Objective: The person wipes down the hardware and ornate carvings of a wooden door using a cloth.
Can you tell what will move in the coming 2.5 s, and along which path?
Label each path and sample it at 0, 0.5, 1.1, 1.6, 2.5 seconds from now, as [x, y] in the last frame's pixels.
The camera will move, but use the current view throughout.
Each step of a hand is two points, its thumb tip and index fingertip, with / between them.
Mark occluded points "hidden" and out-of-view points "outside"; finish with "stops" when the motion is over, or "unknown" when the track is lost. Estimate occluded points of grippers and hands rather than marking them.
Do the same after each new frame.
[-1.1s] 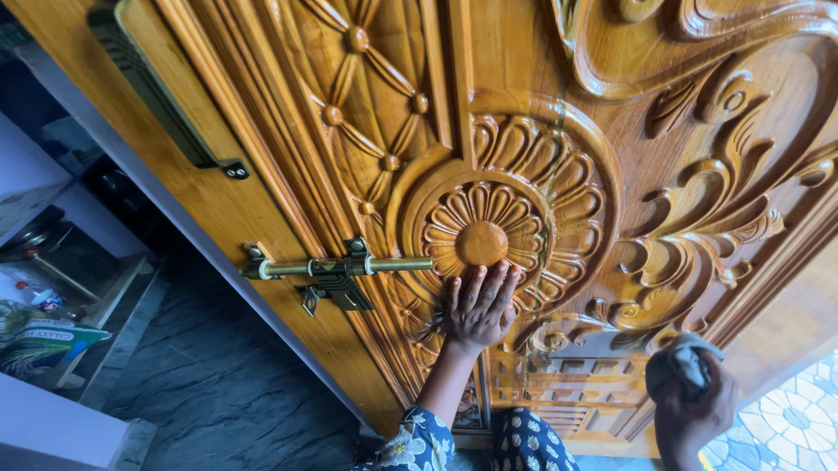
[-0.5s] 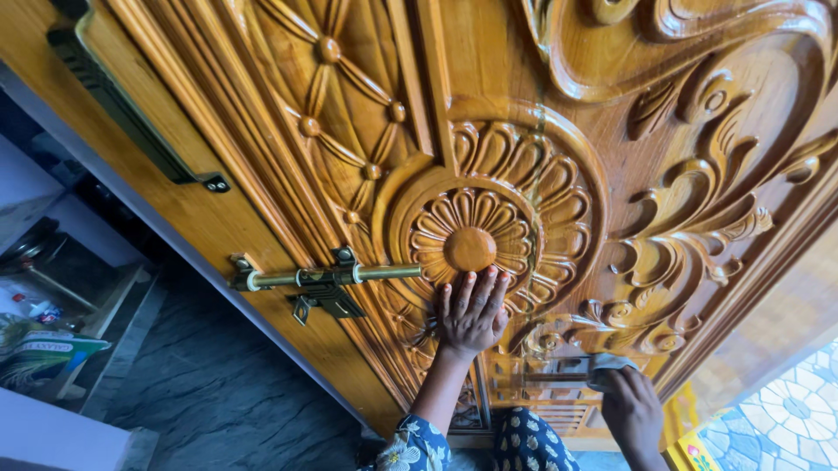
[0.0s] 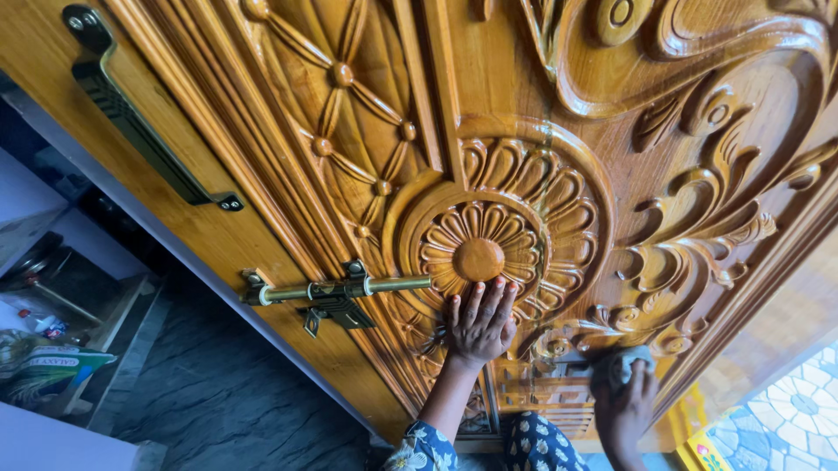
grey cloth: [628, 366] [587, 347] [598, 343] [545, 353] [544, 370]
right hand: [605, 382]/[638, 360] [565, 366]/[604, 339] [565, 366]/[605, 340] [529, 379]/[548, 347] [557, 390]/[581, 355]

